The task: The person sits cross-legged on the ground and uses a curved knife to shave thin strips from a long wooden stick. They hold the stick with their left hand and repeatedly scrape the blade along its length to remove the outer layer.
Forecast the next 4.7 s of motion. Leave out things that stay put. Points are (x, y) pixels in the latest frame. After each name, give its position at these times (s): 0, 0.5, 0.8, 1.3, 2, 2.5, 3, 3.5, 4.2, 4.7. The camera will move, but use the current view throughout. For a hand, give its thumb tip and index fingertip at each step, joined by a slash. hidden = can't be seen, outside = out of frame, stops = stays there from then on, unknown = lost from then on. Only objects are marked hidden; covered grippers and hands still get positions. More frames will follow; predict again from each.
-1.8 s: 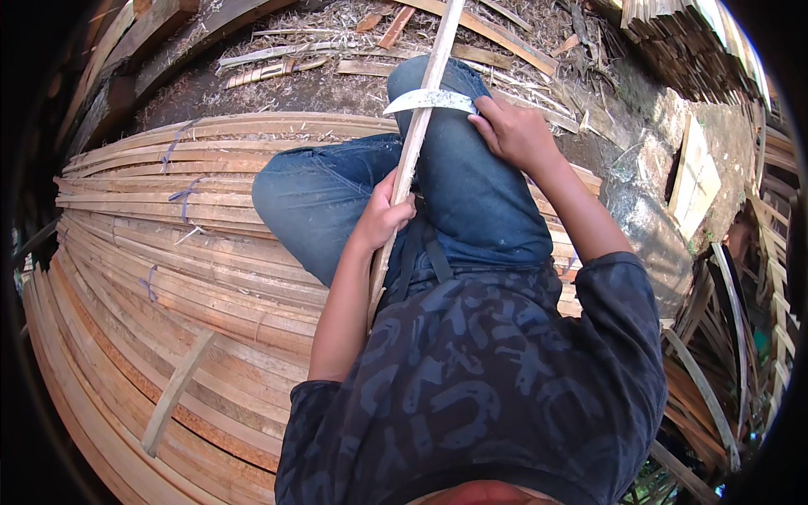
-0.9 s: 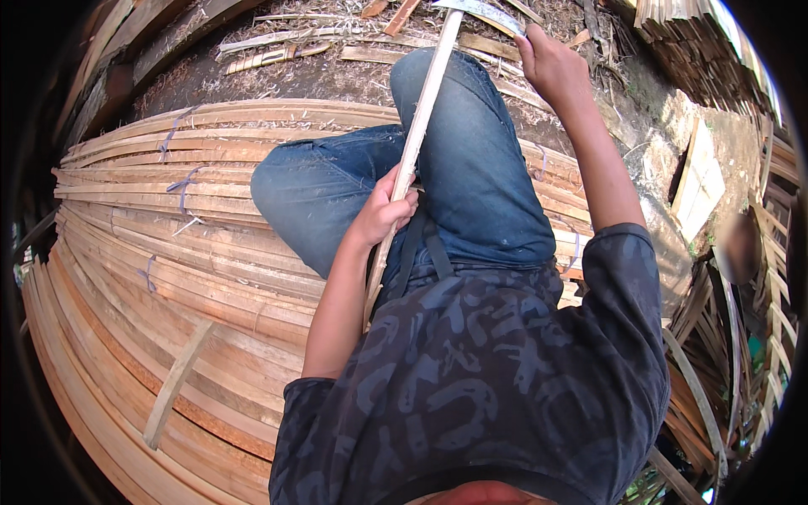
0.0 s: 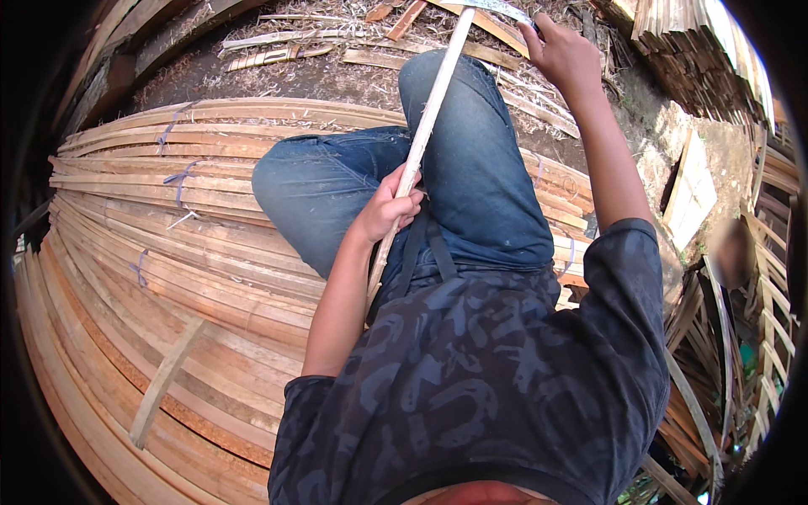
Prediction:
curved knife with dark handle: (508, 10) (477, 18) (555, 37) (476, 61) (438, 87) (470, 31) (472, 20) (467, 5) (512, 35) (540, 59)
left hand: (411, 209)/(412, 186) (413, 206)/(413, 185) (411, 206)/(414, 186) (400, 205)/(411, 186) (395, 202)/(409, 190) (399, 203)/(410, 189) (398, 204)/(409, 190) (397, 204)/(409, 189) (399, 212)/(411, 193) (421, 208)/(417, 194)
right hand: (520, 25)/(543, 32) (494, 37)/(518, 37) (562, 51)/(568, 63) (486, 79)/(500, 96) (440, 100)/(476, 100) (467, 43)/(503, 49) (472, 27)/(505, 33) (471, 17)/(499, 19) (529, 14)/(532, 16) (519, 70)/(527, 78)

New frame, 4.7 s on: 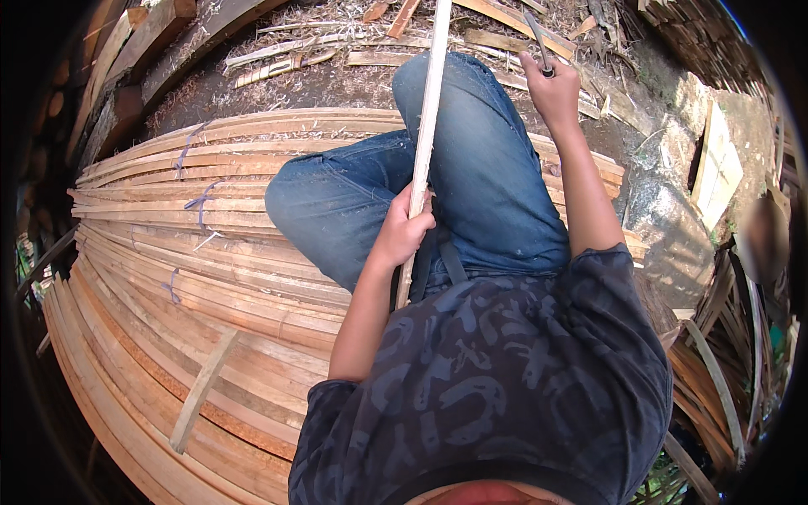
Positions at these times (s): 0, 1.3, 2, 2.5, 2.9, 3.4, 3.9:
long pale wooden slat: (423, 154) (423, 159) (426, 147) (430, 145) (437, 139) (449, 139) (452, 146)
curved knife with dark handle: (540, 45) (457, 81) (464, 66) (472, 49) (499, 4) outside (552, 75)
left hand: (430, 216)/(425, 202) (431, 201)/(430, 182) (432, 199)/(418, 181) (434, 200)/(415, 185) (437, 198)/(416, 182) (443, 198)/(424, 182) (459, 198)/(432, 186)
right hand: (519, 61)/(529, 67) (491, 80)/(498, 78) (495, 75)/(506, 71) (507, 58)/(515, 55) (535, 21)/(545, 20) (587, 19)/(600, 23) (542, 95)/(548, 103)

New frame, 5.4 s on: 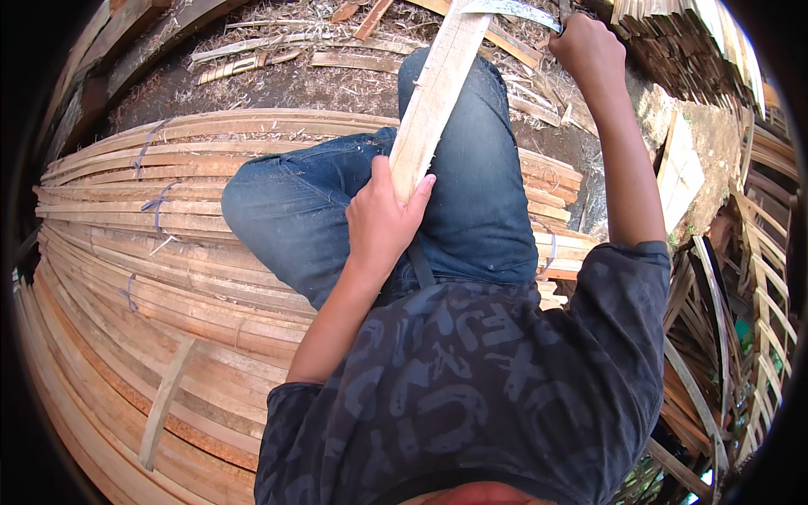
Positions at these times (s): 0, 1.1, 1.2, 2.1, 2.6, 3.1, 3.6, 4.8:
long pale wooden slat: (415, 144) (423, 149) (418, 154) (407, 157) (404, 159) (405, 156) (400, 155) (398, 158)
curved knife with dark handle: (530, 14) (579, 19) (558, 53) (464, 91) (467, 47) (469, 32) (461, 21) (457, 91)
left hand: (430, 177)/(394, 178) (431, 188)/(396, 187) (430, 190)/(394, 190) (413, 202)/(410, 202) (414, 197)/(409, 195) (412, 196)/(407, 197) (410, 195)/(405, 195) (387, 223)/(384, 194)
right hand: (557, 34)/(573, 36) (588, 47)/(602, 54) (559, 77)/(569, 85) (482, 108)/(490, 105) (486, 56)/(493, 50) (496, 43)/(504, 40) (489, 30)/(499, 27) (480, 101)/(484, 93)

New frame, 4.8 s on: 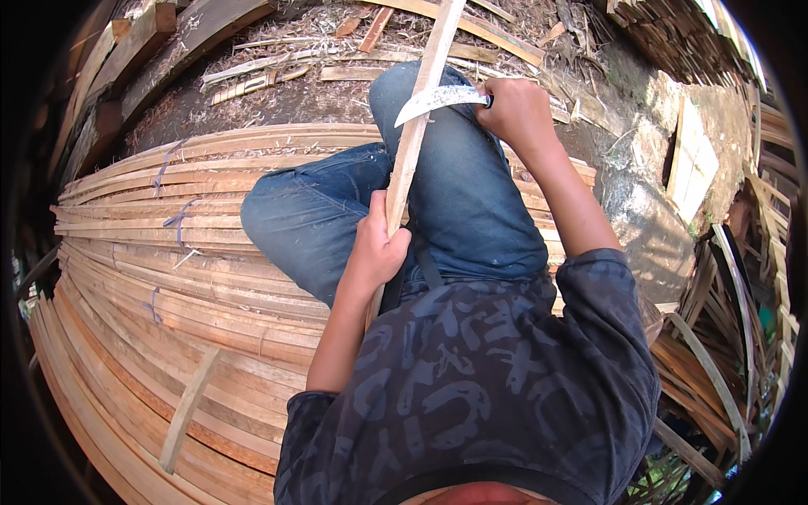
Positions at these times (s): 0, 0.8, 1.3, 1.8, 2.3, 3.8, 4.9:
curved knife with dark handle: (457, 95) (464, 20) (499, 8) (492, 31) (485, 56) (566, 8) (513, 32)
left hand: (399, 228)/(395, 200) (401, 226)/(399, 200) (404, 224)/(402, 197) (403, 229)/(399, 203) (402, 240)/(401, 218) (403, 235)/(398, 208) (398, 232)/(399, 211)
right hand: (481, 103)/(484, 95) (490, 47)/(500, 44) (518, 27)/(532, 32) (529, 12)/(538, 14) (484, 72)/(489, 78) (558, 22)/(570, 32) (515, 51)/(522, 61)

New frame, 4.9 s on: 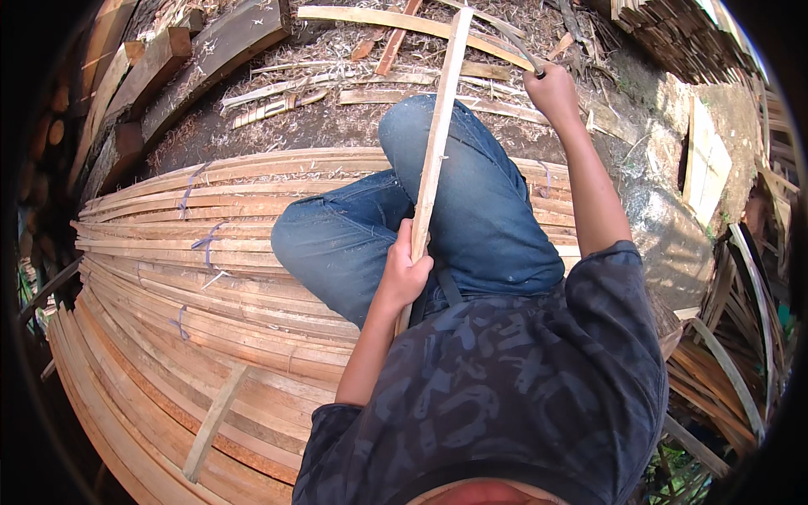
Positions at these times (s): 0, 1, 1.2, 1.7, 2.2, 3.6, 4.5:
curved knife with dark handle: (524, 53) (476, 38) (449, 81) (505, 102) (566, 16) (508, 72) (508, 72)
left hand: (424, 257)/(424, 236) (426, 241)/(424, 224) (424, 244)/(421, 226) (428, 244)/(422, 225) (430, 236)/(418, 218) (447, 234)/(417, 220) (448, 231)/(416, 219)
right hand: (527, 73)/(535, 82) (501, 62)/(508, 57) (479, 80)/(486, 74) (497, 115)/(502, 120) (564, 45)/(573, 49) (532, 93)/(548, 90) (534, 90)/(552, 92)

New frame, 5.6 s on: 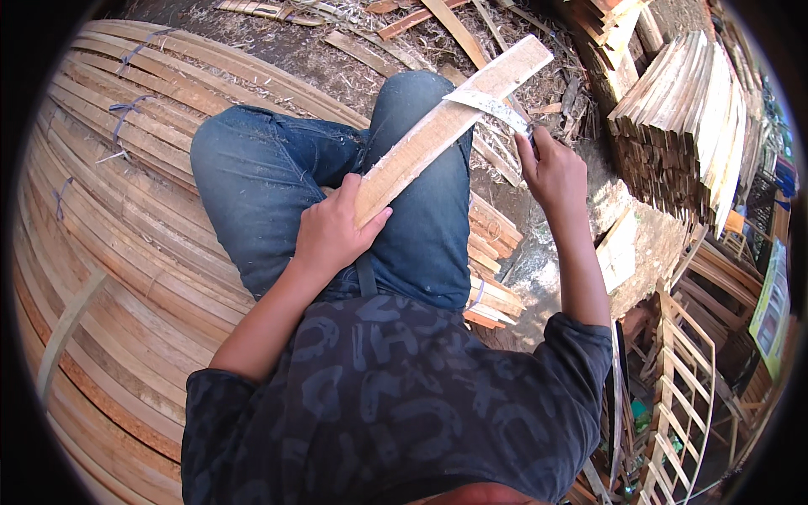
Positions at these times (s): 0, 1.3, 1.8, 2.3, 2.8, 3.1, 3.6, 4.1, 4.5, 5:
long pale wooden slat: (389, 177) (389, 175) (389, 180) (386, 178) (375, 161) (362, 152) (364, 159) (375, 161) (372, 161) (382, 157)
curved knife with dark handle: (500, 111) (503, 117) (460, 143) (490, 150) (462, 134) (459, 127) (416, 136) (443, 108) (412, 129) (448, 98)
left hand: (389, 208)/(360, 187) (389, 207)/(359, 187) (390, 209)/(362, 188) (388, 210)/(361, 190) (369, 198)/(366, 189) (346, 187)/(345, 190) (356, 189)/(349, 191) (372, 193)/(368, 191) (370, 192)/(366, 193) (379, 186)/(374, 185)
right hand: (518, 136)/(538, 150) (511, 136)/(537, 155) (472, 160)/(504, 174) (474, 161)/(479, 191) (456, 147)/(460, 164) (454, 143)/(456, 158) (439, 156)/(448, 161) (479, 129)/(487, 124) (461, 145)/(467, 137) (481, 113)/(486, 109)

